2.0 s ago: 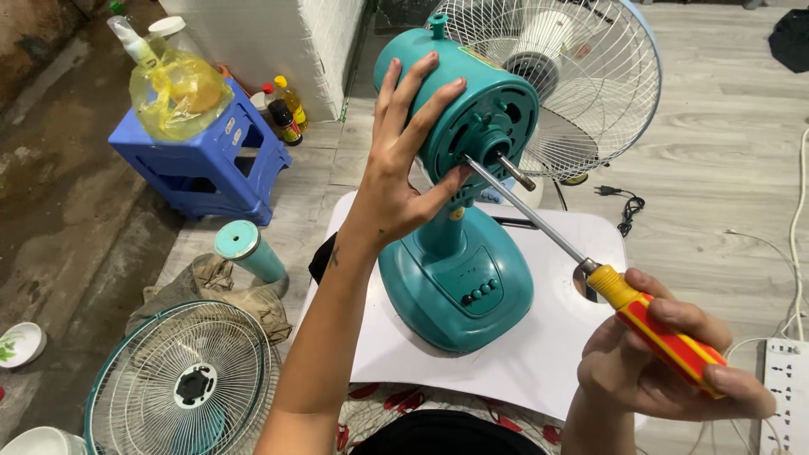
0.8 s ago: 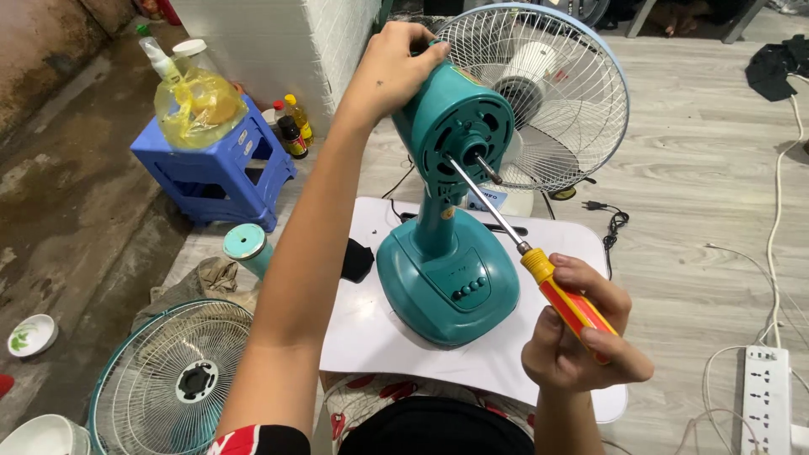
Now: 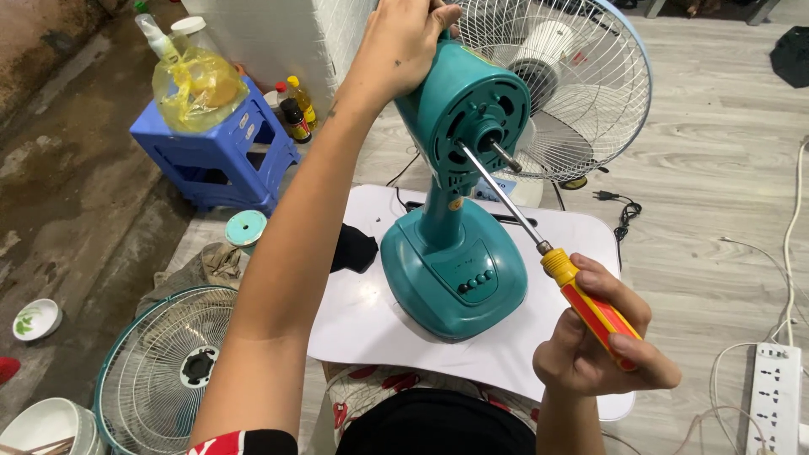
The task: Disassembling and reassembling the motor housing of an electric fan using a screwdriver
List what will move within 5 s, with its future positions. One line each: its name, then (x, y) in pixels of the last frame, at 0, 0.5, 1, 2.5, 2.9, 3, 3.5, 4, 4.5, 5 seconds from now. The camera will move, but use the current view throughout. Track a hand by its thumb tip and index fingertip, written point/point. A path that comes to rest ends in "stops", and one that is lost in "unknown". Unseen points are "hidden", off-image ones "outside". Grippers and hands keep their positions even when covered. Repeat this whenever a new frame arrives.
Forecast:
red and yellow screwdriver: (557, 264) (555, 270) (561, 274) (461, 253) (501, 260) (560, 271) (592, 258) (602, 247) (605, 241) (585, 258)
teal table fan body: (447, 202) (442, 204) (441, 208) (433, 203) (430, 201) (434, 204) (446, 204) stops
left hand: (447, 6)/(455, 17) (446, 11)/(456, 26) (434, 46)/(448, 50) (392, 57)/(403, 46) (394, 52)/(404, 37) (399, 44)/(409, 28) (440, 184)/(392, 125) (473, 198)/(403, 131) stops
right hand: (582, 311)/(623, 335) (580, 314)/(619, 338) (591, 317)/(628, 342) (477, 258)/(498, 253) (533, 261)/(556, 261) (603, 294)/(630, 286) (645, 303)/(687, 308) (649, 281)/(700, 285) (659, 268)/(696, 273) (638, 299)/(672, 310)

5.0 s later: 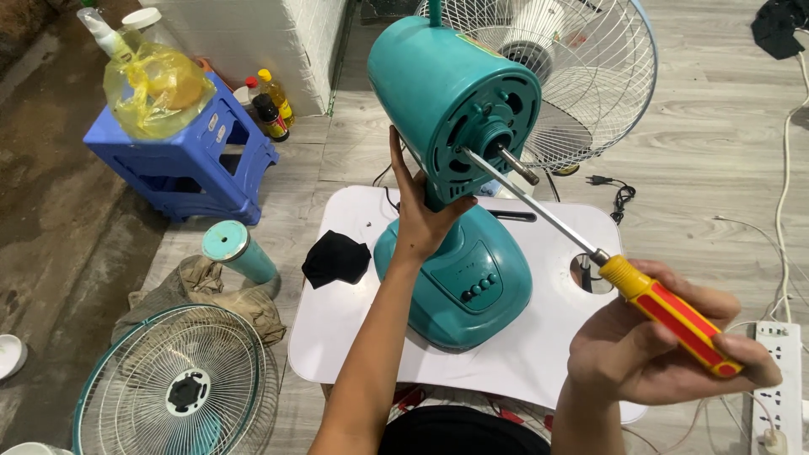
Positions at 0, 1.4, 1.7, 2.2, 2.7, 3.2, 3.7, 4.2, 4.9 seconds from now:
red and yellow screwdriver: (617, 270) (610, 288) (580, 296) (594, 279) (602, 274) (601, 275) (608, 278) (595, 268) (617, 270)
teal table fan body: (449, 202) (450, 202) (449, 203) (451, 201) (452, 203) (451, 206) (451, 209) (453, 168) (453, 168)
left hand: (478, 201)/(396, 131) (483, 201)/(400, 137) (480, 202)/(397, 140) (481, 200)/(399, 138) (378, 130)/(395, 90) (403, 141)/(387, 90) (405, 144)/(388, 96) (529, 216)/(558, 193) (521, 181)/(531, 168)
right hand: (683, 317)/(724, 329) (655, 371)/(807, 411) (606, 355)/(705, 410) (639, 364)/outside (626, 349)/(789, 378) (646, 338)/(740, 338) (641, 370)/(770, 390) (651, 345)/outside (566, 227)/(621, 223)

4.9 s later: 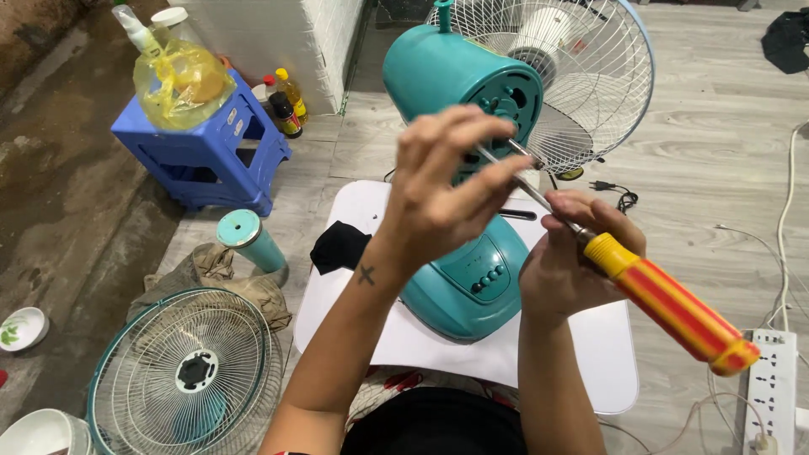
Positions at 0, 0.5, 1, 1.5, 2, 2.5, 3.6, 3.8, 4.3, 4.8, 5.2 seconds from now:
red and yellow screwdriver: (605, 253) (602, 256) (607, 256) (608, 245) (594, 254) (601, 255) (594, 260) (590, 258) (581, 257) (573, 257) (571, 256)
teal table fan body: (458, 183) (459, 203) (462, 208) (461, 207) (462, 207) (462, 206) (465, 208) (470, 207) (463, 204) stops
left hand: (520, 170)/(530, 157) (475, 149)/(472, 140) (475, 152)/(474, 142) (470, 153)/(474, 140) (474, 152)/(476, 142) (474, 150)/(473, 141) (485, 148)/(488, 135) (491, 148)/(487, 151) (492, 149)/(489, 151) (374, 229)/(368, 223) (396, 227)/(393, 230)
right hand: (561, 214)/(610, 209) (536, 202)/(582, 219) (545, 210)/(566, 223) (539, 195)/(570, 199) (520, 190)/(551, 198) (534, 203)/(552, 208) (557, 254)/(568, 253) (553, 254)/(561, 250) (547, 253)/(554, 250) (537, 248)/(547, 253) (533, 250)/(541, 253)

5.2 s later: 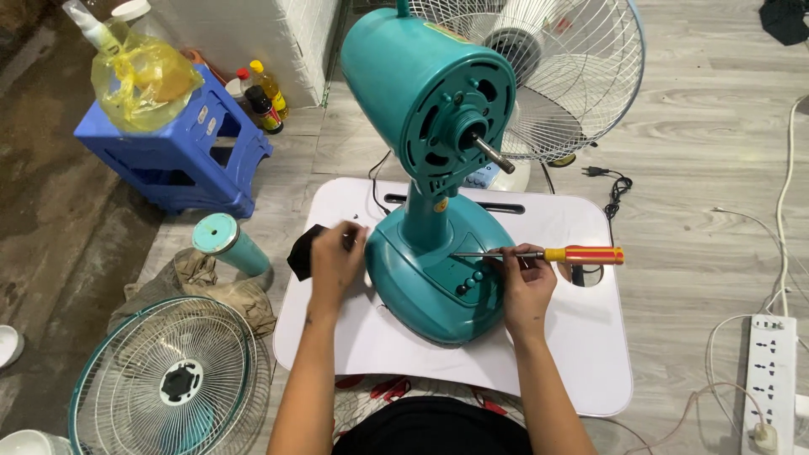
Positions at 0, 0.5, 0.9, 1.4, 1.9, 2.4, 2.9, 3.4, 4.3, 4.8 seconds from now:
red and yellow screwdriver: (549, 255) (533, 264) (712, 278) (652, 229) (651, 210) (649, 206) (646, 230) (637, 230) (653, 214) (652, 223)
left hand: (365, 232)/(362, 234) (446, 262)/(464, 250) (446, 217)/(389, 167) (461, 199)/(428, 156) (461, 202)/(431, 159) (461, 201)/(431, 159) (460, 201)/(432, 161) (460, 201)/(432, 161) (424, 209)/(341, 130) (454, 190)/(345, 95)
right hand: (509, 250)/(517, 253) (534, 261)/(583, 228) (744, 291)/outside (666, 228)/(745, 242) (684, 208)/(761, 210) (668, 212)/(747, 209) (641, 225)/(745, 236) (696, 279)/outside (704, 260)/outside (723, 269)/outside

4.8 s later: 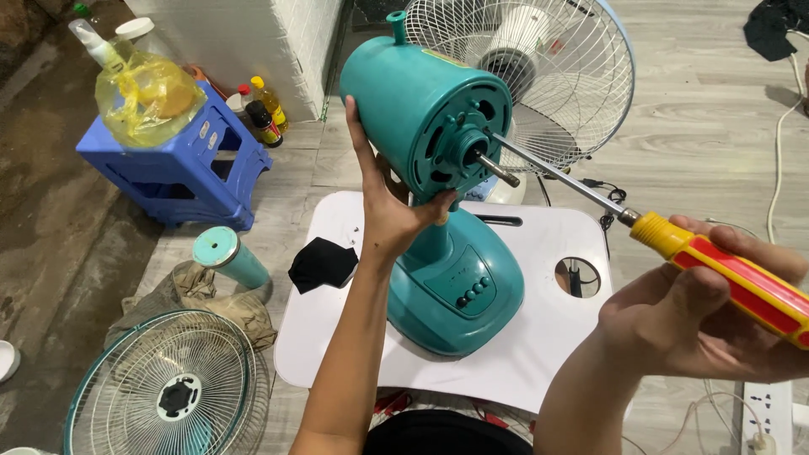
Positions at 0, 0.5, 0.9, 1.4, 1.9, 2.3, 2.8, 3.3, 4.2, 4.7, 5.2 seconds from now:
red and yellow screwdriver: (648, 229) (645, 231) (639, 230) (648, 218) (641, 221) (643, 211) (645, 192) (643, 199) (640, 200) (639, 206) (639, 211)
left hand: (457, 198)/(353, 108) (453, 198)/(354, 105) (456, 198)/(353, 106) (456, 199)/(352, 108) (458, 196)/(355, 112) (460, 196)/(356, 115) (520, 191)/(540, 171) (550, 161)/(556, 139) (550, 169)/(555, 136) (546, 164)/(551, 148) (488, 236)/(496, 242)
right hand: (717, 272)/outside (707, 277)/outside (682, 276)/(748, 223) (702, 238)/outside (713, 282)/outside (720, 255)/outside (726, 233)/outside (633, 228)/(732, 212) (683, 225)/outside (689, 276)/outside (705, 251)/outside

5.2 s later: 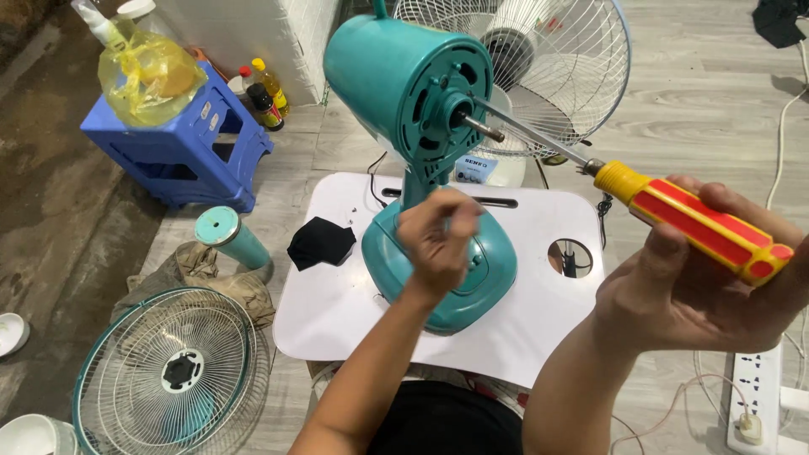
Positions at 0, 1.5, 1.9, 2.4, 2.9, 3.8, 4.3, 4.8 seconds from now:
red and yellow screwdriver: (614, 179) (623, 182) (622, 177) (626, 170) (616, 168) (628, 167) (630, 165) (639, 163)
left hand: (472, 208)/(480, 214) (433, 104)/(437, 41) (498, 83)/(516, 65) (480, 71)/(513, 70) (461, 69)/(494, 68) (474, 74)/(493, 66) unknown
right hand: (676, 218)/(778, 219) (711, 245)/(805, 236) (715, 236)/outside (710, 229)/outside (698, 202)/(774, 199) (702, 226)/(808, 214) (719, 232)/(803, 213) (709, 218)/outside

